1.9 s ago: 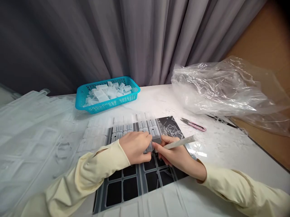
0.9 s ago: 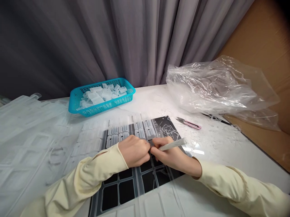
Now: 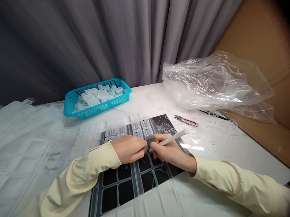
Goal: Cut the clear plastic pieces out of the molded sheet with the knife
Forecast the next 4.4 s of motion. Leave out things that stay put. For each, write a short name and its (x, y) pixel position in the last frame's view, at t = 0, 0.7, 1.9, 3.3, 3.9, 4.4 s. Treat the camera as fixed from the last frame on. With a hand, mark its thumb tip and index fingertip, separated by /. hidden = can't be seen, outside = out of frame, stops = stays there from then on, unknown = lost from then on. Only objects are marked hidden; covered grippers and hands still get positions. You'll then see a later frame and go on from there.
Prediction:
white craft knife: (170, 139) (166, 140) (166, 136) (158, 160) (161, 157) (165, 159)
left hand: (143, 149)/(140, 154) (143, 149)/(142, 154) (143, 148)/(139, 154) (145, 145)/(137, 152) (140, 145)/(131, 159) (128, 151)/(145, 151)
right hand: (154, 147)/(161, 149) (152, 148)/(161, 150) (149, 141)/(156, 144) (153, 149)/(153, 148) (148, 149)/(155, 144) (150, 149)/(156, 145)

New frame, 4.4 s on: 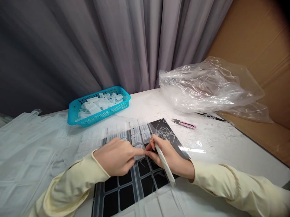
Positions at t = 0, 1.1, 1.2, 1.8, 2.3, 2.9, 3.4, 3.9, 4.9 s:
white craft knife: (164, 163) (158, 166) (158, 166) (160, 164) (155, 169) (158, 183) (164, 197) (178, 186) (162, 180)
clear plastic piece: hidden hidden hidden hidden (142, 160) (140, 167) (143, 175) (149, 173) (141, 164)
left hand: (129, 156)/(146, 156) (134, 157)/(135, 161) (133, 157)/(136, 162) (139, 159)/(144, 160) (144, 140)/(151, 134) (147, 144)/(154, 135) (148, 145)/(154, 136) (148, 145)/(154, 136) (150, 193)/(146, 174)
right hand: (150, 153)/(155, 149) (150, 148)/(152, 150) (151, 150)/(153, 151) (144, 152)/(152, 149) (144, 157)/(149, 156) (148, 170)/(152, 171) (148, 192)/(160, 191) (157, 172)/(172, 177) (150, 169)/(144, 176)

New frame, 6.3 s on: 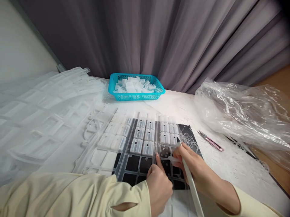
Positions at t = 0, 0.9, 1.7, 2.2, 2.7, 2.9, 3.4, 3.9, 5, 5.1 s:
white craft knife: (190, 181) (175, 84) (222, 143) (208, 142) (209, 143) (209, 143) (208, 143) (208, 143) (185, 145) (186, 144)
clear plastic piece: (173, 159) (164, 80) hidden hidden hidden hidden hidden hidden hidden hidden
clear plastic piece: (174, 140) (174, 140) (174, 140) (174, 140) (174, 140) (174, 140) (174, 140) (174, 140) (170, 131) (171, 130)
left hand: (161, 188)/(157, 178) (178, 178)/(171, 174) (178, 210)/(173, 208) outside/(200, 209) (181, 153)/(185, 126) (182, 150)/(188, 132) (184, 142)/(188, 135) (187, 127)/(189, 127) (176, 133)/(187, 116) (176, 136)/(186, 120)
right hand: (182, 163)/(183, 166) (161, 79)/(175, 77) (195, 132)/(196, 140) (187, 136)/(194, 145) (187, 136)/(194, 146) (188, 137)/(194, 148) (189, 139)/(195, 147) (188, 139)/(197, 148) (184, 133)/(181, 137) (183, 132)/(183, 136)

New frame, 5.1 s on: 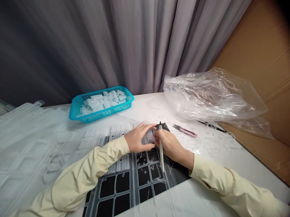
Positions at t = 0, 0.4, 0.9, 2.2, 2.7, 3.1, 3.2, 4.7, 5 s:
white craft knife: (161, 149) (160, 150) (160, 147) (178, 175) (123, 93) (169, 133) (167, 140) (167, 143) (166, 143)
clear plastic piece: (150, 137) (151, 136) hidden (165, 153) hidden hidden hidden hidden hidden
left hand: (151, 144)/(157, 125) (150, 137)/(155, 131) (149, 141)/(155, 118) (143, 149)/(158, 133) (138, 149)/(151, 133) (139, 149)/(133, 153) (142, 155)/(135, 157) (149, 152)/(141, 155) (145, 147)/(137, 150)
right hand: (156, 138)/(157, 142) (157, 138)/(157, 140) (155, 138)/(156, 139) (168, 155)/(168, 156) (127, 92)/(124, 87) (153, 131)/(155, 143) (151, 139)/(159, 147) (154, 147)/(161, 152) (153, 147)/(161, 151)

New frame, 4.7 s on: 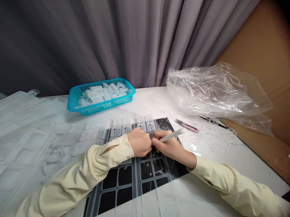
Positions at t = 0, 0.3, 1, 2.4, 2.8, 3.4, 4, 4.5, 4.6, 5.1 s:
white craft knife: (169, 137) (168, 136) (169, 136) (146, 162) (151, 172) (153, 113) (173, 118) (173, 121) (174, 120) (171, 119)
clear plastic piece: hidden hidden (136, 137) (136, 151) (139, 156) (136, 106) hidden hidden hidden hidden
left hand: (150, 145)/(142, 148) (146, 140)/(139, 143) (137, 132)/(130, 139) (132, 133)/(151, 129) (134, 135)/(151, 127) (135, 136)/(151, 128) (141, 127)/(149, 124) (152, 129)/(157, 126) (152, 130)/(157, 126) (156, 129)/(154, 131)
right hand: (156, 140)/(164, 145) (155, 140)/(164, 145) (154, 133)/(157, 141) (142, 151)/(146, 155) (145, 162)/(150, 164) (137, 108)/(148, 108) (159, 115)/(161, 127) (161, 122)/(165, 127) (161, 122)/(165, 127) (162, 127)/(165, 129)

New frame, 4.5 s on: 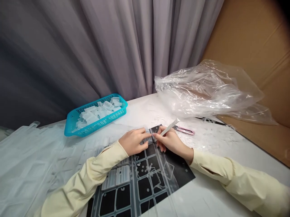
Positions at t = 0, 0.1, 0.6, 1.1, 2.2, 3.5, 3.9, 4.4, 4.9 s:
white craft knife: (166, 130) (167, 129) (164, 129) (164, 129) (155, 147) (112, 103) (157, 130) (159, 132) (158, 134)
clear plastic piece: hidden hidden hidden (146, 129) (141, 139) hidden hidden hidden hidden
left hand: (147, 141)/(153, 136) (148, 142)/(152, 137) (151, 141)/(150, 143) (142, 131)/(145, 132) (144, 147)/(144, 122) (138, 136)/(139, 134) (137, 137)/(134, 146) (142, 139)/(137, 146) (144, 145)/(139, 144)
right hand: (154, 134)/(159, 138) (155, 134)/(159, 137) (157, 138)/(159, 139) (156, 138)/(160, 139) (149, 136)/(147, 140) (105, 96)/(112, 100) (143, 133)/(151, 139) (147, 136)/(154, 139) (147, 141)/(153, 144)

